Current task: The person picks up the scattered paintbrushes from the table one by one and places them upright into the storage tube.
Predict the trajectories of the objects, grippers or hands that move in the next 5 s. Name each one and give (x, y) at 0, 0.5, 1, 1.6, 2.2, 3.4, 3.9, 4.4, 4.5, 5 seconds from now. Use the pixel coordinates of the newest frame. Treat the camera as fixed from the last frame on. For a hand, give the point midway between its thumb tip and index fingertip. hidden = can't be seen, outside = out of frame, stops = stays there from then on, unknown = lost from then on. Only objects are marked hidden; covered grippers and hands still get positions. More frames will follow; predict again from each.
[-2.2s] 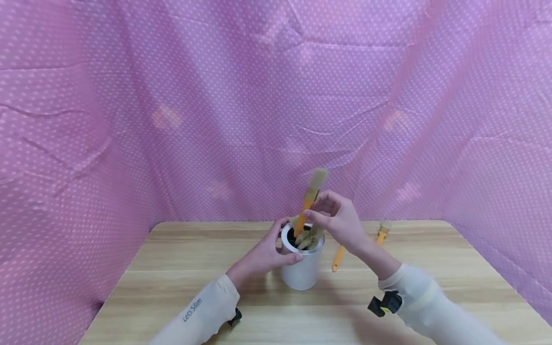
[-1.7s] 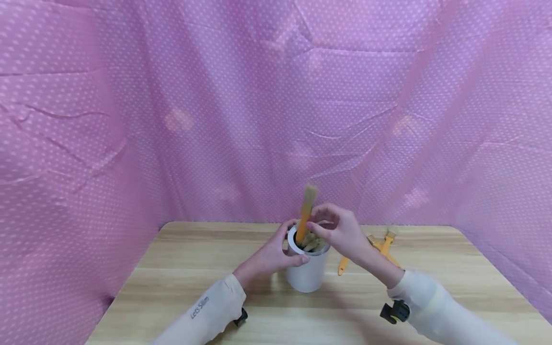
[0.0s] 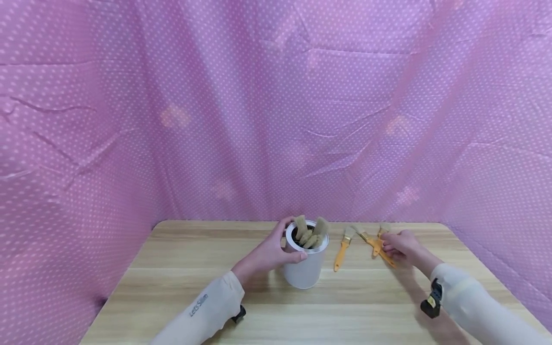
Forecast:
orange-handled paintbrush: (379, 242) (378, 242) (381, 236) (362, 215) (335, 194) (305, 215) (310, 218) stops
right hand: (376, 242) (373, 242) (376, 238) (358, 224) (330, 204) (304, 212) (328, 210) (328, 212) (337, 215) (367, 239)

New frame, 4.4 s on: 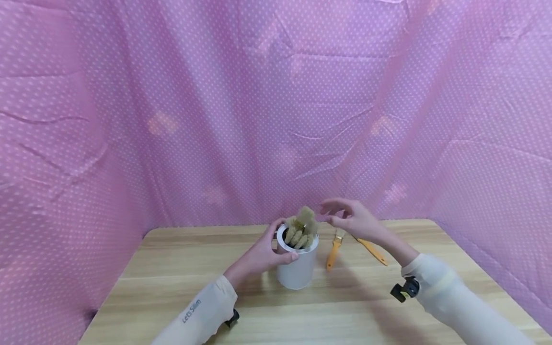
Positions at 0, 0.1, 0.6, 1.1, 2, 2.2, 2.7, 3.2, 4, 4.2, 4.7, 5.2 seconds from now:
orange-handled paintbrush: (367, 245) (367, 245) (367, 245) (364, 246) (346, 225) (341, 216) (336, 191) (321, 194) (307, 202) (310, 203) (307, 211) (305, 224)
right hand: (319, 214) (328, 216) (359, 238) (360, 246) (343, 226) (337, 217) (328, 198) (311, 199) (300, 210) (303, 210) (304, 211) (321, 208)

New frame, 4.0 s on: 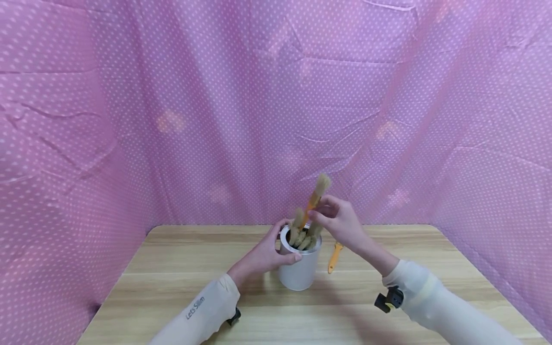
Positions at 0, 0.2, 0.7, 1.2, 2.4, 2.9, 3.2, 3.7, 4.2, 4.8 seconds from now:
orange-handled paintbrush: (312, 204) (315, 205) (311, 213) (309, 226) hidden hidden hidden hidden hidden hidden
orange-handled paintbrush: (336, 251) (336, 251) (336, 251) (336, 251) (336, 251) (341, 255) (339, 253) (339, 221) (331, 193) (318, 200)
right hand: (305, 212) (307, 211) (308, 213) (326, 210) (332, 251) (339, 253) (337, 251) (334, 221) (326, 198) (313, 205)

